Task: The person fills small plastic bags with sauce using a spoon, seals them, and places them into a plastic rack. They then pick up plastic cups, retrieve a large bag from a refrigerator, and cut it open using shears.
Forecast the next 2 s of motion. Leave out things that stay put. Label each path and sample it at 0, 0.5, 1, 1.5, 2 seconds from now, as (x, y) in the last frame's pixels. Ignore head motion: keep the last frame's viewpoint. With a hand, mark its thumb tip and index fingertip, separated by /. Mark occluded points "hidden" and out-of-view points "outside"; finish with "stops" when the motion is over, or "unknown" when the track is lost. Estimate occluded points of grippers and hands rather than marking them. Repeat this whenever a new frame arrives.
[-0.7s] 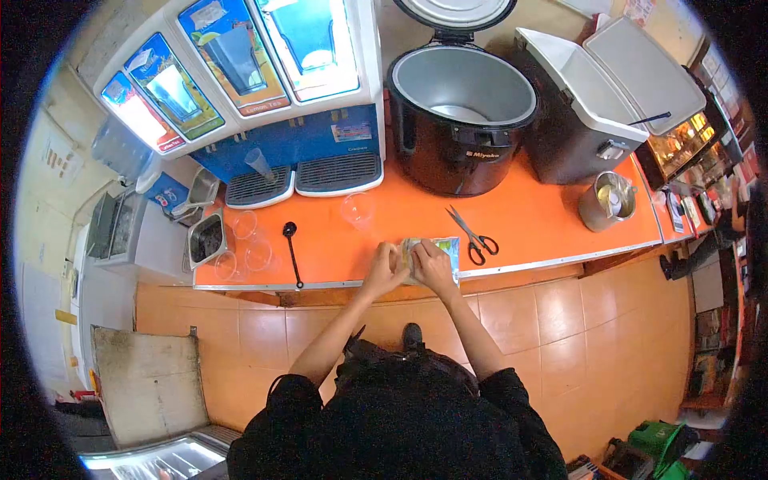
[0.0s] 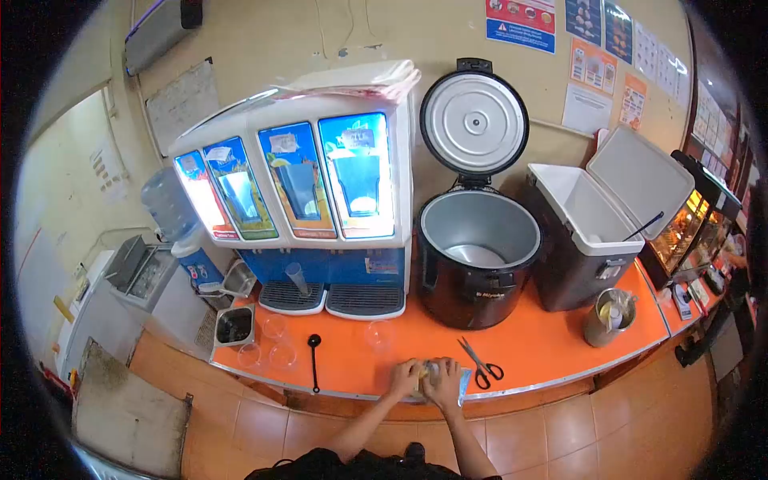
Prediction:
crumpled printed plastic bag: (432, 382) (445, 373) (456, 377) (466, 377) (454, 358)
left hand: (420, 363)/(420, 363) (434, 342)/(430, 353) (445, 338)/(438, 353) (456, 353)/(450, 370) (441, 374)/(442, 383)
right hand: (431, 374)/(436, 364) (457, 363)/(459, 354) (465, 355)/(467, 354) (472, 367)/(474, 374) (467, 361)/(468, 359)

